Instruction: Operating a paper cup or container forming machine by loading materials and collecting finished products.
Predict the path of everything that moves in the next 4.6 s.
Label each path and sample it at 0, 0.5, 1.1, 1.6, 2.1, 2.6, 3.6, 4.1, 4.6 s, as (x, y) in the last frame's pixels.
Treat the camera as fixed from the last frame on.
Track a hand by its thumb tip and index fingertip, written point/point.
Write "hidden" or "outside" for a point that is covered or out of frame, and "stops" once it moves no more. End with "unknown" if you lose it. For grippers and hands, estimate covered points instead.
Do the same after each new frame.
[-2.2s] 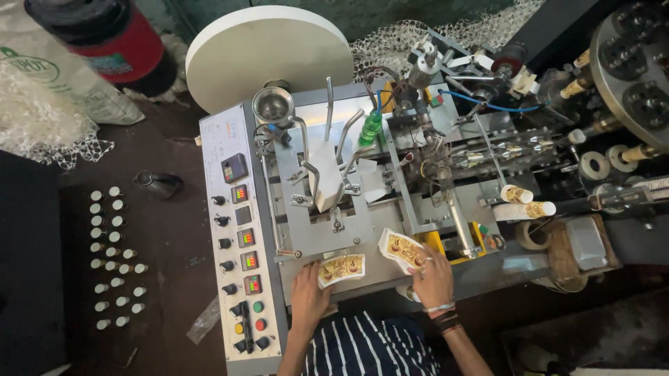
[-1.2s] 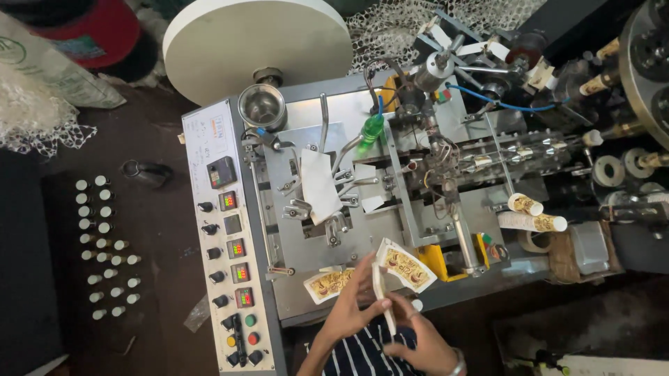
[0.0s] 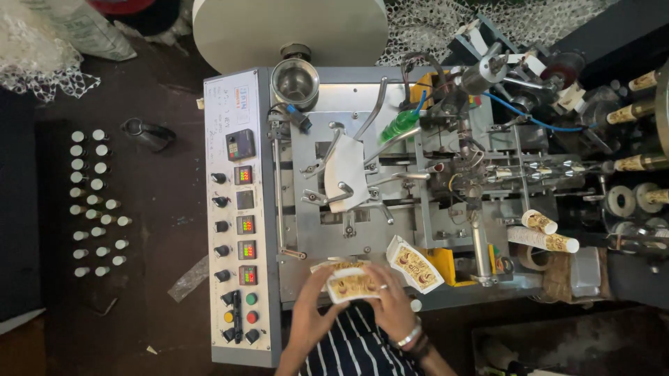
thick stack of printed paper cup blanks: (337, 267) (342, 274) (340, 271) (340, 271) (340, 271) (343, 275) (346, 282) (346, 282) (349, 278)
thin bunch of printed paper cup blanks: (353, 285) (378, 275) (407, 264) (378, 310) (371, 308) (344, 271) (381, 284) (364, 303) (349, 271)
left hand: (346, 303)/(334, 270) (330, 294)/(315, 263) (350, 297)/(333, 264) (385, 318)/(373, 269) (385, 315)/(375, 297) (338, 292)/(322, 260) (361, 298)/(356, 260) (367, 303)/(364, 290) (342, 294)/(327, 262)
right hand: (365, 298)/(368, 267) (401, 285)/(415, 262) (411, 291)/(420, 268) (383, 348)/(385, 306) (377, 330)/(378, 298) (358, 281)/(359, 254) (387, 298)/(386, 272) (372, 322)/(367, 291) (363, 286)/(367, 255)

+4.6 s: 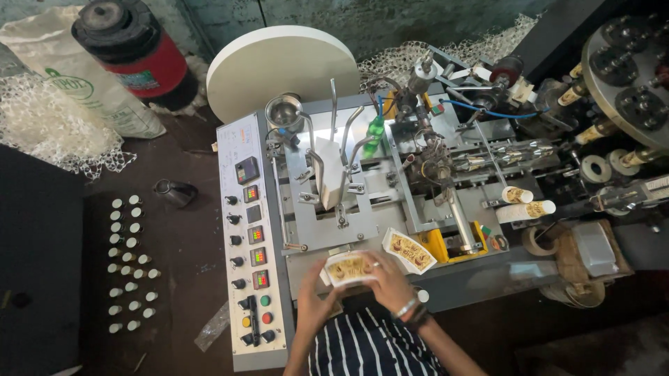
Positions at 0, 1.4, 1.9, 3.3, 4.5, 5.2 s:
thin bunch of printed paper cup blanks: (348, 268) (376, 286) (359, 291) (412, 249) (349, 278) hidden
left hand: (343, 287)/(327, 261) (373, 290)/(363, 254) (363, 294)/(358, 276) (339, 285)/(321, 256) (344, 288)/(335, 265) (336, 283)/(320, 257)
right hand: (364, 284)/(362, 253) (377, 303)/(375, 276) (368, 314)/(370, 294) (410, 266)/(419, 246) (363, 293)/(365, 268) (403, 268)/(411, 249)

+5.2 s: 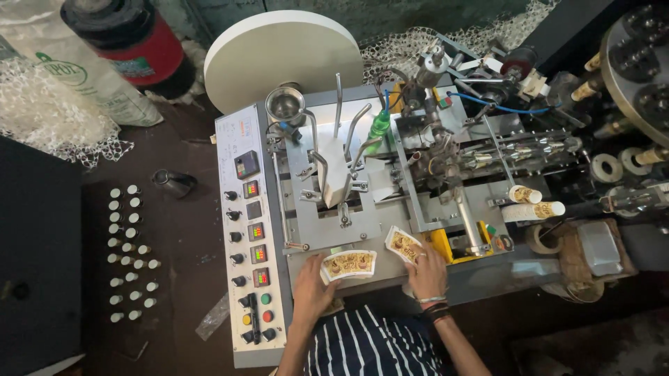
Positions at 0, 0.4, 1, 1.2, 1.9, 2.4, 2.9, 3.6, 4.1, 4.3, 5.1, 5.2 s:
thin bunch of printed paper cup blanks: hidden hidden (370, 285) (355, 282) (347, 267) hidden hidden (377, 285) (359, 291) (352, 283) hidden hidden
left hand: (338, 280)/(322, 254) (337, 284)/(323, 254) (363, 290)/(353, 257) (360, 286)/(353, 275) (333, 285)/(323, 255) (333, 285)/(320, 257) (336, 286)/(316, 257) (374, 288)/(366, 255) (364, 288)/(358, 272) (351, 284)/(342, 267) (334, 285)/(322, 256) (336, 286)/(321, 256)
right hand: (407, 264)/(415, 245) (405, 260)/(412, 240) (368, 298)/(363, 274) (365, 305)/(364, 277) (358, 279)/(360, 246) (367, 275)/(378, 246) (410, 264)/(416, 246) (379, 302)/(376, 277) (368, 312)/(369, 296) (362, 302)/(365, 282) (406, 270)/(413, 249) (407, 269)/(416, 247)

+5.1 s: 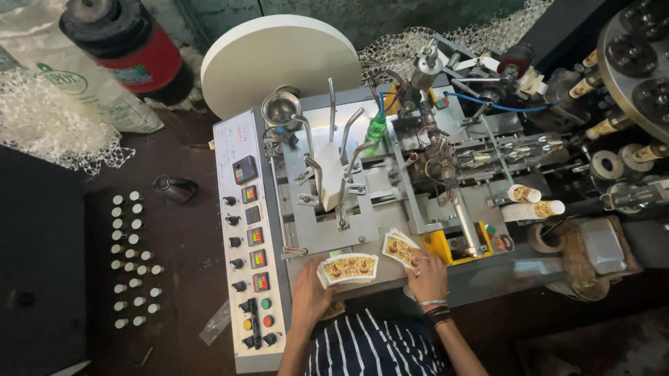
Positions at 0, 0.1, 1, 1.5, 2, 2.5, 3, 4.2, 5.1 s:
thin bunch of printed paper cup blanks: hidden hidden (374, 295) (373, 293) (355, 293) hidden hidden (365, 297) hidden
left hand: (334, 286)/(321, 257) (336, 287)/(320, 257) (378, 293)/(365, 253) (375, 290)/(372, 272) (357, 286)/(353, 273) (339, 287)/(321, 256) (337, 284)/(320, 255) (368, 291)/(361, 282) (337, 284)/(322, 255)
right hand: (406, 270)/(413, 248) (407, 269)/(416, 246) (380, 332)/(379, 292) (378, 315)/(377, 285) (365, 310)/(370, 292) (384, 269)/(397, 245) (410, 265)/(419, 249) (370, 318)/(367, 285) (379, 265)/(392, 240)

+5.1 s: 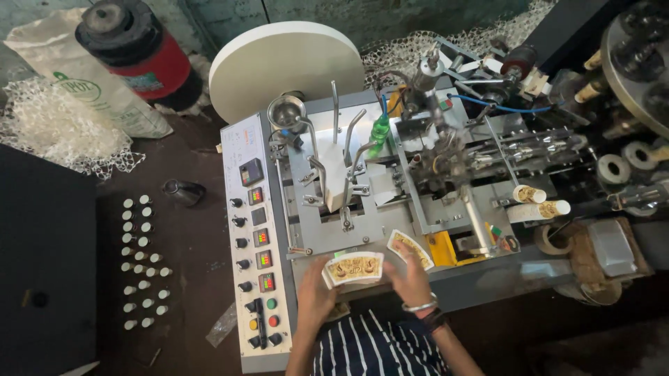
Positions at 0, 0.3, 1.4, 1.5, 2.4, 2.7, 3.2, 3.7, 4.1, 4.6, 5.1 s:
thick stack of printed paper cup blanks: (354, 268) (353, 264) (349, 265) (349, 265) (349, 265) (347, 268) (347, 269) (348, 266) (350, 268) (352, 281) (365, 290)
stack of printed paper cup blanks: (411, 250) (404, 257) (375, 299) (374, 298) (364, 280) (373, 272) (385, 259) (396, 247) (407, 246) (414, 249) (414, 249)
left hand: (340, 286)/(325, 257) (340, 285)/(324, 256) (372, 292)/(359, 256) (377, 296)/(364, 256) (357, 291)/(347, 267) (338, 287)/(321, 258) (331, 288)/(319, 255) (335, 287)/(320, 257) (341, 284)/(325, 258) (344, 293)/(334, 265) (352, 307)/(351, 271)
right hand: (382, 266)/(394, 242) (408, 278)/(415, 259) (384, 333)/(380, 295) (383, 334)/(378, 297) (374, 300)/(378, 270) (362, 282)/(359, 247) (363, 281)/(355, 248) (390, 266)/(408, 239) (403, 260)/(420, 236) (360, 297)/(359, 257) (373, 302)/(368, 266)

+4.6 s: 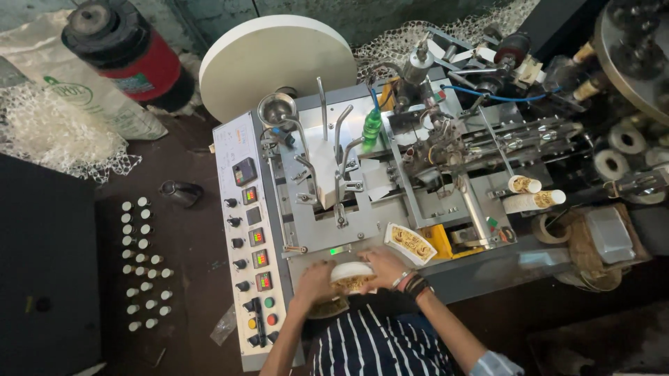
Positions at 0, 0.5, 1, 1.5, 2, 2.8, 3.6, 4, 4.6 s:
thick stack of printed paper cup blanks: (351, 279) (364, 287) (384, 267) (383, 269) (379, 276) (384, 310) (381, 289) (382, 285) (355, 309)
left hand: (345, 290)/(333, 262) (353, 303)/(350, 268) (381, 286)/(370, 253) (389, 284)/(374, 246) (386, 283)/(371, 247) (372, 307)/(378, 275) (400, 288)/(385, 256) (387, 261)/(376, 240) (333, 259)/(346, 244)
right hand: (361, 294)/(359, 253) (374, 298)/(368, 262) (390, 287)/(404, 242) (391, 284)/(399, 244) (367, 294)/(386, 243) (389, 326)/(399, 300) (375, 307)/(374, 290) (372, 298)/(377, 276) (372, 328)/(378, 283)

